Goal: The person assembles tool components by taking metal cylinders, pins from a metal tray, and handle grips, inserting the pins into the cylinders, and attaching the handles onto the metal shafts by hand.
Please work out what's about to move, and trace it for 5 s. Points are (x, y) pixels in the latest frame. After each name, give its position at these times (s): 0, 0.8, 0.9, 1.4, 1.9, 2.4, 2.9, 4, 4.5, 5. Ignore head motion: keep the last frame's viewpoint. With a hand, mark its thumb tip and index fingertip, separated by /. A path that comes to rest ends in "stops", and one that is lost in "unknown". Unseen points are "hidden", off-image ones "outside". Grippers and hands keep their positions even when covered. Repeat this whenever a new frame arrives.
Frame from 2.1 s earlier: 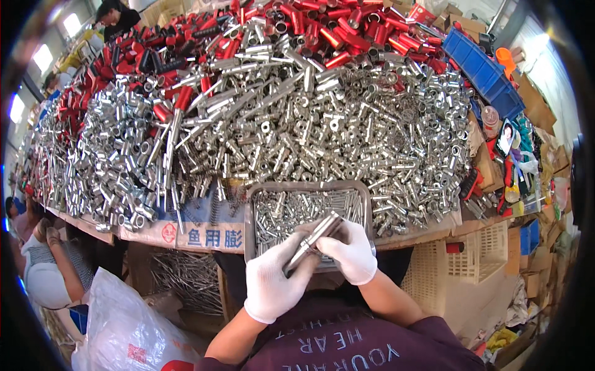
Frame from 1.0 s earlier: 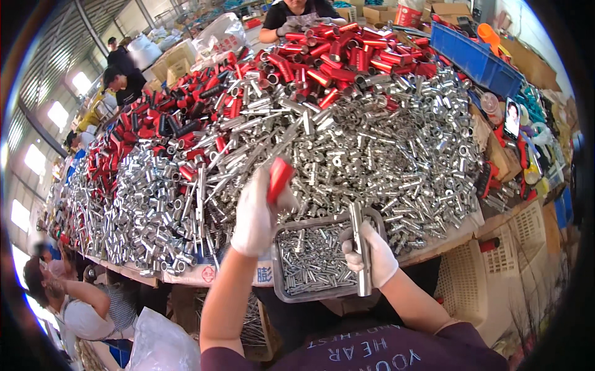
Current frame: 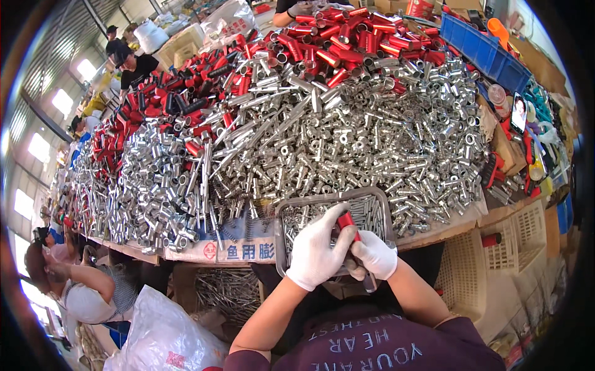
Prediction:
steel cylinder shaft: (361, 262) (357, 262) (356, 265) (362, 269) (359, 261) (363, 270) (371, 261) (381, 289) (376, 288) (370, 283)
red metal sleeve: (348, 228) (340, 234) (337, 238) (346, 241) (350, 238) (350, 240) (352, 242) (358, 263) (356, 259) (351, 253)
red and black handle grip: hidden hidden hidden hidden hidden (209, 93) (294, 193) (323, 230) (320, 218) (335, 181)
coil spring: hidden (321, 214) (322, 216) (335, 226) (343, 224) (340, 224) (334, 222) hidden hidden hidden
left hand: (347, 229)/(345, 209) (296, 212)/(300, 204) (307, 215)/(308, 209) (336, 217)/(328, 217) (207, 107)/(191, 107) (215, 99)/(201, 95) (279, 204)/(279, 182) (342, 235)/(325, 222) (338, 228)/(332, 214) (347, 202)/(320, 220)
right hand: (348, 244)/(342, 251) (343, 237)/(330, 247) (341, 245)/(327, 252) (347, 251)/(333, 253) (354, 236)/(336, 249) (351, 246)/(337, 254) (341, 258)/(341, 243) (353, 284)/(344, 276) (350, 277)/(344, 269) (341, 271)/(340, 258)

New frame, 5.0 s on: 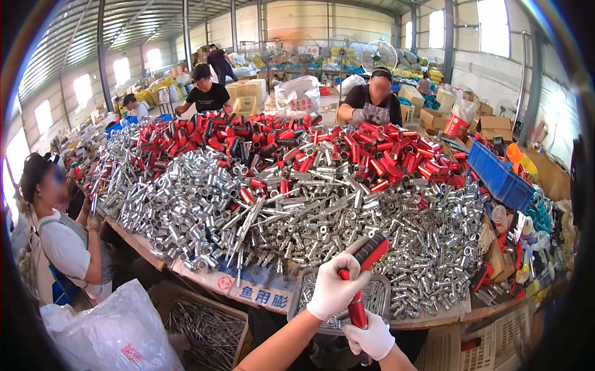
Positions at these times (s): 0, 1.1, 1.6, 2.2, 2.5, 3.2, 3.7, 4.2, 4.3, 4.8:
steel cylinder shaft: (363, 344) (350, 364) (361, 344) (363, 351) (369, 349) (361, 355) (354, 360) (351, 361) (358, 347) (374, 322)
red metal sleeve: (358, 315) (348, 342) (354, 317) (363, 321) (369, 320) (369, 319) (363, 335) (360, 332) (367, 322) (420, 294)
red and black handle grip: (366, 257) (320, 309) (344, 279) (362, 275) (362, 281) (373, 265) (401, 284) (393, 273) (388, 262) (448, 277)
left hand: (369, 274)/(348, 281) (309, 275)/(331, 295) (360, 278)/(334, 277) (374, 290)/(370, 277) (382, 296)/(372, 273) (383, 275)/(376, 253) (398, 294)/(416, 270) (383, 279)/(400, 273) (396, 269)/(391, 255) (309, 239)/(288, 241)
right hand: (343, 330)/(344, 321) (355, 356)/(328, 349) (339, 331)/(338, 322) (356, 336)/(339, 331) (353, 338)/(345, 331) (351, 318)/(357, 322) (343, 363)/(348, 365) (352, 359)/(353, 367) (344, 338)/(351, 345) (396, 304)/(377, 317)

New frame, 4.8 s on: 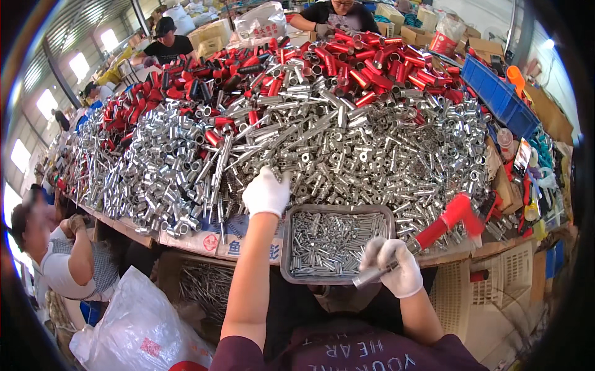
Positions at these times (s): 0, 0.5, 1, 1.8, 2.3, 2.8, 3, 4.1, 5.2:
steel cylinder shaft: (379, 271) (371, 245) (374, 252) (361, 246) (361, 244) (362, 248) (371, 247) (372, 245) (383, 258)
red metal sleeve: (431, 234) (417, 253) (422, 253) (405, 259) (406, 257) (407, 255) (412, 253) (412, 247) (421, 231)
red and black handle grip: (463, 213) (446, 260) (447, 255) (440, 268) (438, 266) (441, 260) (443, 259) (443, 252) (458, 215)
steel nozzle insert: (284, 179) (325, 226) (333, 244) (322, 233) (321, 233) (326, 245) hidden hidden hidden
steel end cap: hidden hidden hidden hidden (300, 218) (313, 238) (334, 242) (344, 246) (346, 280)
left hand: (290, 172)/(268, 178) (325, 227)/(324, 219) (343, 253)/(341, 238) (219, 126)/(212, 125) (298, 222)/(292, 199) (330, 255)/(331, 223) (330, 243)/(340, 235) (337, 244)/(345, 229) (351, 302)/(349, 298)
right hand: (403, 247)/(382, 262) (382, 240)/(362, 232) (384, 248)/(364, 240) (363, 244)/(351, 235) (366, 241)/(351, 232) (349, 256)/(349, 241) (355, 252)/(354, 238) (357, 248)/(353, 240) (366, 266)/(362, 263)

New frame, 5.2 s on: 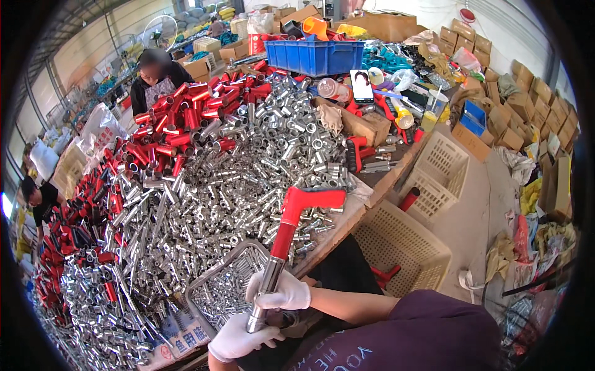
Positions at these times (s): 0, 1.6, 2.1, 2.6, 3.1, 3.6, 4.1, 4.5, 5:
steel cylinder shaft: (268, 286) hidden hidden hidden hidden hidden (328, 284) (405, 247) hidden
red metal sleeve: (283, 240) hidden hidden hidden hidden hidden (320, 304) (415, 268) hidden
red and black handle grip: (308, 199) (323, 294) hidden hidden hidden hidden (316, 338) (425, 296) hidden
steel end cap: (256, 321) hidden hidden hidden hidden hidden hidden (394, 225) hidden
left hand: (278, 331)/(279, 328) (282, 311)/(274, 304) (250, 324)/(254, 313) (325, 324)/(315, 310) (325, 319)/(312, 309) (318, 320)/(308, 307) (330, 343)/(320, 336) (277, 348)/(257, 320) (237, 352)/(231, 353)
right hand: (255, 303)/(254, 301) (321, 303)/(325, 295) (301, 322)/(299, 312) (300, 307)/(298, 306) (292, 331)/(286, 322) (292, 306)/(289, 303) (329, 260)/(331, 268) (388, 236)/(395, 239) (351, 253)/(355, 251)

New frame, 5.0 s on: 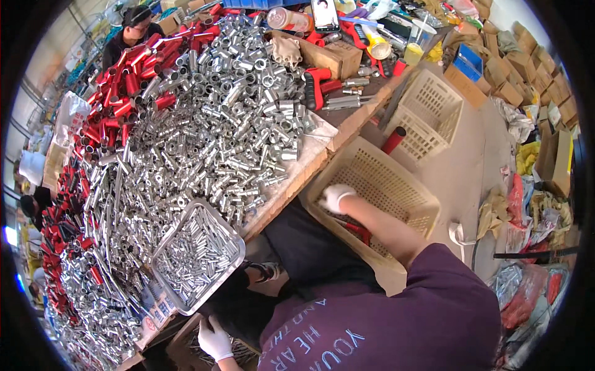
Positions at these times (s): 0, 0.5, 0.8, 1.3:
left hand: (210, 317)/(207, 318) (218, 307)/(221, 312) (227, 302)/(232, 311) (239, 310)/(244, 315)
right hand: (323, 201)/(328, 198) (255, 274)/(258, 277) (249, 269)/(257, 270) (233, 251)/(243, 251)

